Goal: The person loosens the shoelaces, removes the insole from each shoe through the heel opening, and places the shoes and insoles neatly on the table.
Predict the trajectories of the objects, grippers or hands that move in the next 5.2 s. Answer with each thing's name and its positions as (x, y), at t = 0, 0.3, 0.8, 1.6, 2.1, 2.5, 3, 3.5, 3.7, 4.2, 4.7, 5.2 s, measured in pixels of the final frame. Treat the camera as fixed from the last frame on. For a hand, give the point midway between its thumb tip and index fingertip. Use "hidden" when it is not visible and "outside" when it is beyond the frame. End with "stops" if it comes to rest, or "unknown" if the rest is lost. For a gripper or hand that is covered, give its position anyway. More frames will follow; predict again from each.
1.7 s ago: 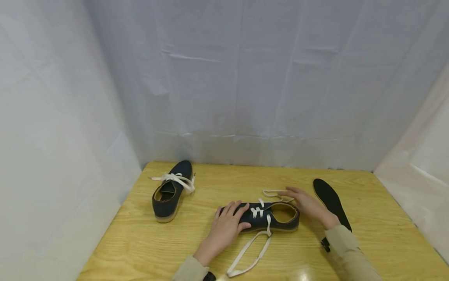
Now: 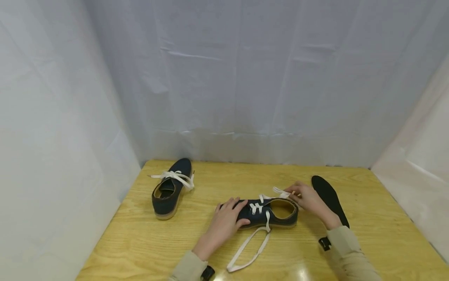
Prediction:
navy shoe with white laces: (257, 213) (257, 213) (257, 213) (257, 213) (258, 214) (257, 213) (257, 212) (254, 214) (254, 214) (254, 214) (253, 213) (246, 211)
left hand: (242, 207) (240, 203) (245, 234) (238, 242) (239, 231) (239, 226) (240, 218) (236, 216) (235, 215) (245, 218) (246, 221) (244, 214)
right hand: (279, 192) (279, 193) (278, 194) (279, 196) (277, 198) (276, 201) (273, 204) (265, 214) (265, 206) (262, 208) (259, 221) (250, 220)

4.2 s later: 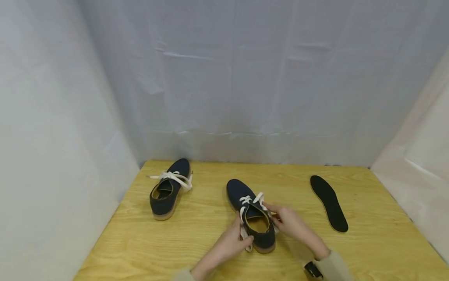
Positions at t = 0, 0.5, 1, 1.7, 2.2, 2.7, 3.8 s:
navy shoe with white laces: (251, 214) (249, 213) (243, 210) (224, 201) (214, 194) (213, 194) hidden
left hand: (241, 218) (243, 221) (240, 214) (216, 206) (205, 199) (204, 198) unknown
right hand: (259, 208) (255, 221) (247, 220) (224, 208) (217, 199) (216, 197) unknown

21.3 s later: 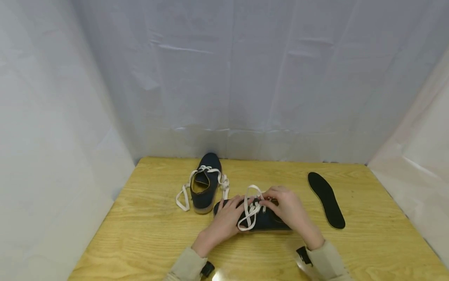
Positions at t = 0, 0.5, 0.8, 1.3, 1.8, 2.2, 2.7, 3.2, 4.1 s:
right hand: (254, 199) (259, 192) (270, 182) (255, 194) (253, 199) (257, 194) (269, 182) (252, 198) (256, 193)

